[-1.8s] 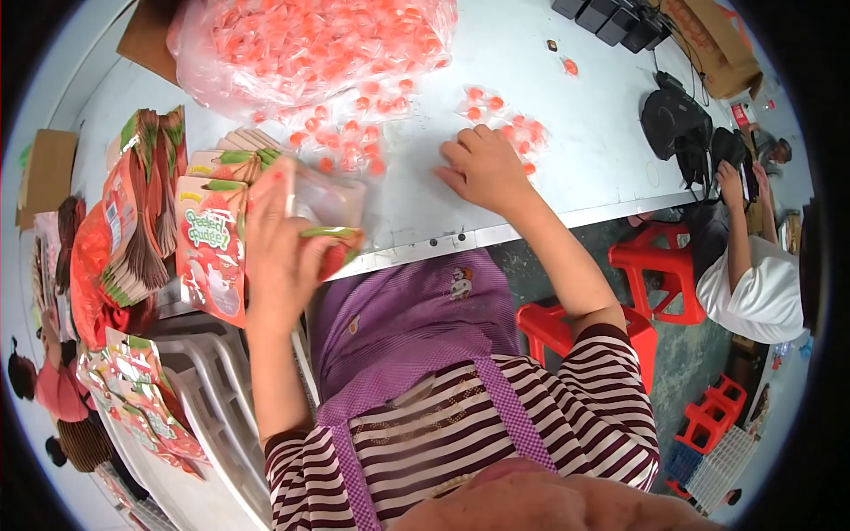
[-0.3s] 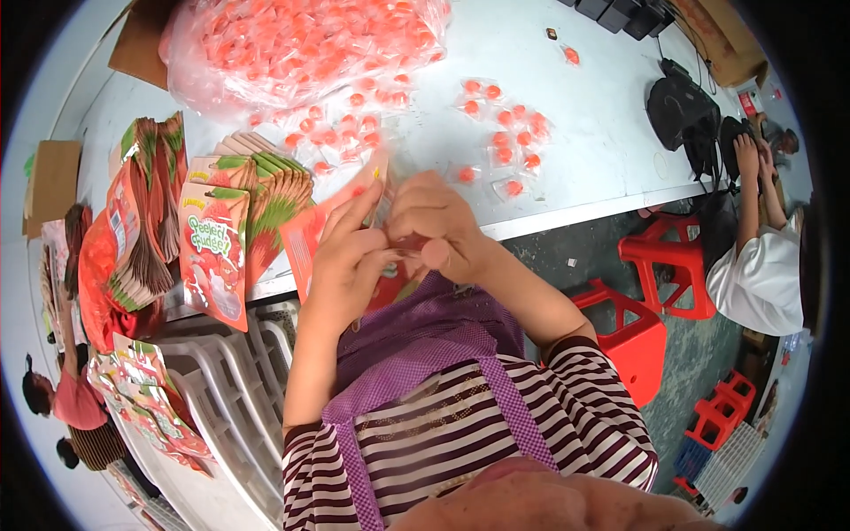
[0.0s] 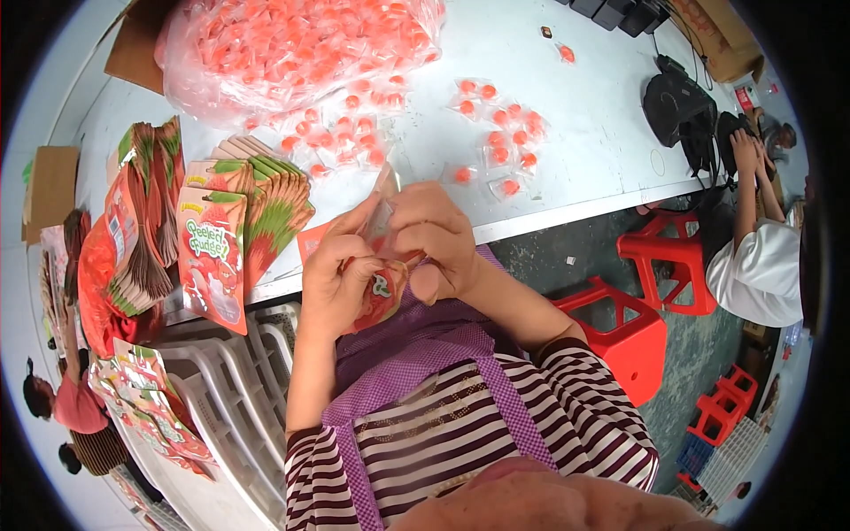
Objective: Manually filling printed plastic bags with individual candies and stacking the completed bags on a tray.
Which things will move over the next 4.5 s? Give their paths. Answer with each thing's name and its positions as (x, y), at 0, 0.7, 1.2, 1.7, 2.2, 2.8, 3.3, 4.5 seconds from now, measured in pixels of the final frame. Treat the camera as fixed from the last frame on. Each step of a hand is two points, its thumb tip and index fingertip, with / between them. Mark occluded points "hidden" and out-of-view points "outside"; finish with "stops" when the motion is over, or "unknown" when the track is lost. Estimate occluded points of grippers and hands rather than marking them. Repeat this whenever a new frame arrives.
red printed candy pouch: (365, 259) (378, 262) (379, 241) (390, 228) (394, 224) (385, 266) (398, 300) (371, 272)
handful of wrapped red candies: (513, 134) (513, 134) (504, 143) (534, 124) (479, 156) (408, 202) hidden hidden
handful of wrapped red candies: (474, 96) (474, 96) (474, 96) (474, 96) (474, 96) (474, 96) (474, 96) (472, 164)
left hand: (380, 260)/(368, 253) (382, 284)/(362, 274) (375, 259)/(363, 252) (415, 238)/(416, 229) (418, 234)/(416, 225) (405, 234)/(397, 228) (412, 288)/(404, 282) (362, 323)/(345, 315)
right hand: (416, 292)/(396, 246) (454, 256)/(469, 178) (485, 145)/(494, 128) (514, 124)/(522, 128) (469, 174)/(470, 165) (443, 190)/(417, 201) (455, 310)/(432, 275) (461, 200)/(449, 160)

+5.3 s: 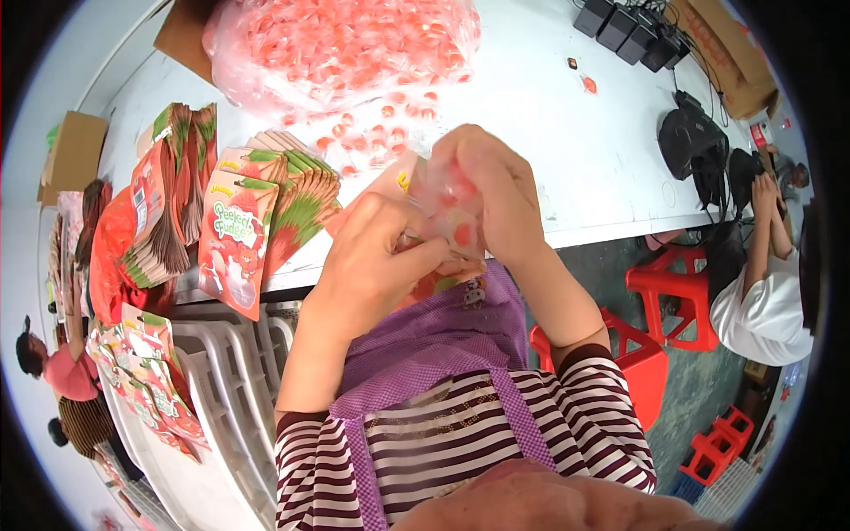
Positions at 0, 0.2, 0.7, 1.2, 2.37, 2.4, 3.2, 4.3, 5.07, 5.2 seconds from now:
red printed candy pouch: (405, 232) (400, 231) (387, 329) (370, 323) (369, 269) (369, 272) (354, 327) (274, 377) (109, 350) (105, 356)
handful of wrapped red candies: (454, 202) (427, 221) hidden hidden hidden hidden hidden hidden hidden hidden
left hand: (422, 262)/(436, 248) (413, 268)/(424, 255) (397, 316)/(393, 315) (315, 356)/(304, 304) (352, 285)/(344, 272) (350, 285)/(340, 271) (360, 324)/(345, 303) (263, 416)/(261, 390) (118, 373)/(111, 384) (120, 390)/(115, 394)
right hand: (468, 147)/(439, 160) (434, 185)/(424, 161) (425, 338)/(406, 326) (411, 296)/(407, 267) (422, 234)/(430, 232) (420, 239)/(426, 234) (407, 291)/(382, 275) (334, 343)/(333, 313) (380, 281)/(369, 277) (379, 278)/(360, 279)

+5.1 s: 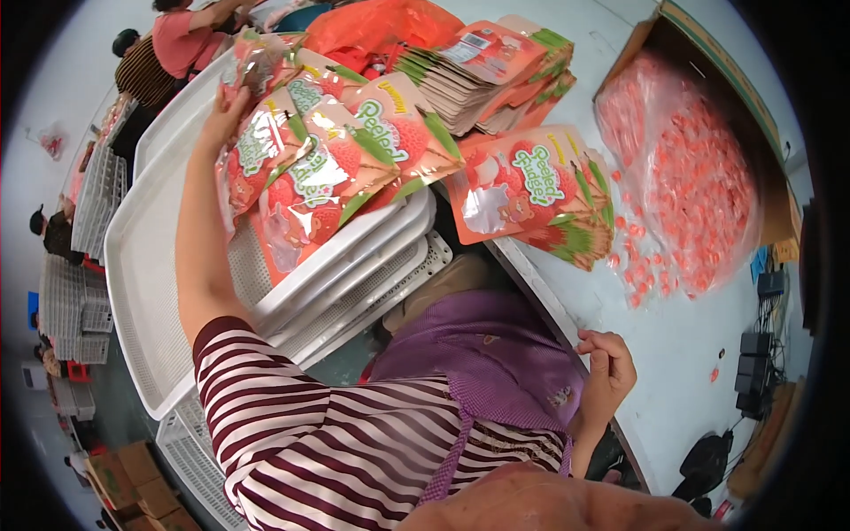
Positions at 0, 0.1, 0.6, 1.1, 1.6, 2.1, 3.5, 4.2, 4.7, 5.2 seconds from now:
red printed candy pouch: (518, 181) (518, 181) (518, 181) (511, 167) (529, 212) (522, 224) (536, 267) stops
left hand: (243, 92)/(217, 88) (227, 104)/(211, 99) (268, 117)/(252, 69) (494, 226)/(511, 189) (481, 261)/(504, 249) (545, 282)/(540, 265) (558, 275)/(549, 267) stops
right hand: (591, 348)/(589, 339) (582, 342)/(578, 331) (573, 308)/(580, 290) (562, 310)/(573, 291) (577, 250)/(563, 250) (533, 296)/(543, 297) (614, 288)/(630, 278) (623, 276)/(635, 265) (612, 298)/(633, 279) (603, 286)/(624, 262)

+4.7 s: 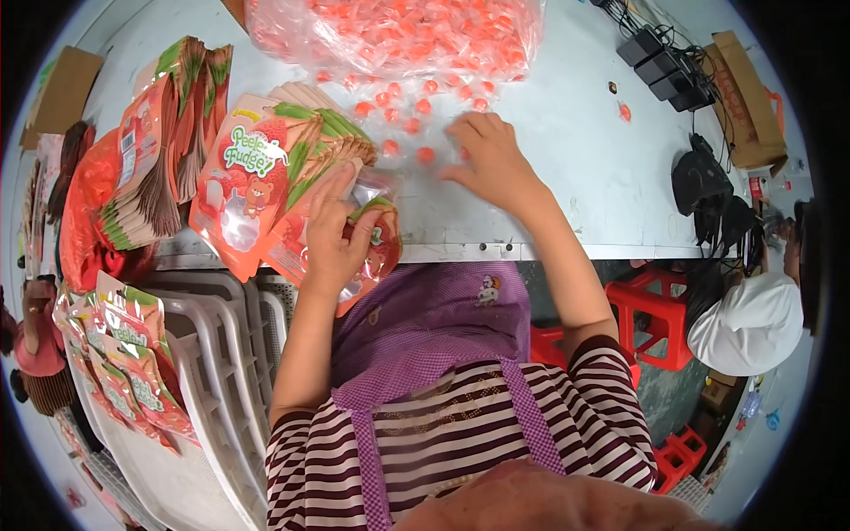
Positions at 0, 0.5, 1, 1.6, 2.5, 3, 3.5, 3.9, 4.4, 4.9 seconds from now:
red printed candy pouch: (337, 236) (338, 236) (336, 237) (337, 234) (339, 235) (339, 235) (338, 236) (338, 236) (341, 237) (380, 209)
handful of wrapped red candies: (379, 101) (379, 101) (379, 101) (379, 101) (379, 101) (379, 101) (379, 101) (371, 106) (475, 149) (503, 163)
left hand: (375, 213)/(354, 216) (374, 213)/(354, 218) (374, 215)/(356, 218) (374, 214)/(355, 217) (375, 215)/(356, 216) (376, 215)/(355, 218) (376, 214)/(357, 219) (378, 213)/(356, 220) (379, 220)/(361, 215) (431, 207)/(435, 183)
right hand: (445, 171)/(448, 133) (426, 169)/(423, 129) (449, 180)/(440, 160) (476, 112)/(483, 91) (443, 120)/(460, 98) (435, 113)/(437, 100) (400, 132)/(405, 93) (368, 129)/(363, 104) (472, 169)/(466, 154) (482, 179)/(489, 150)

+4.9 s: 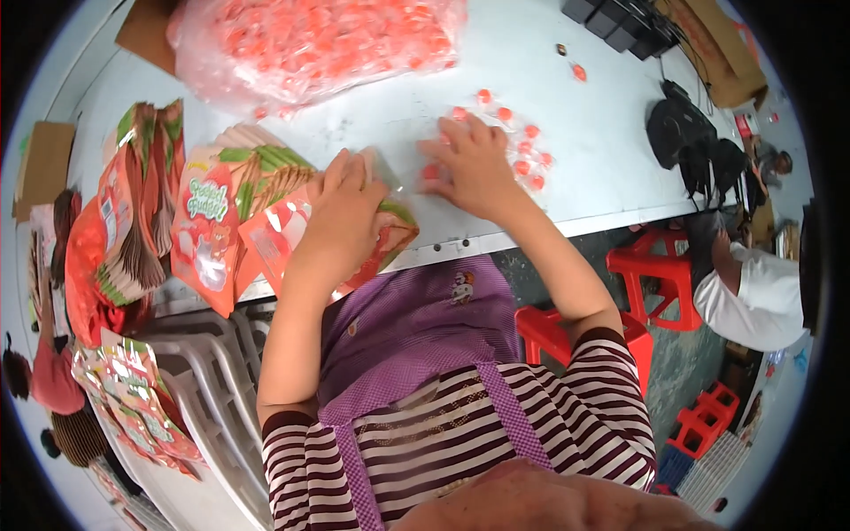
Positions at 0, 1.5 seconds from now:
red printed candy pouch: (329, 228) (364, 199)
left hand: (379, 216)/(378, 192) (393, 199)/(386, 192)
right hand: (430, 175)/(431, 145) (451, 144)/(434, 113)

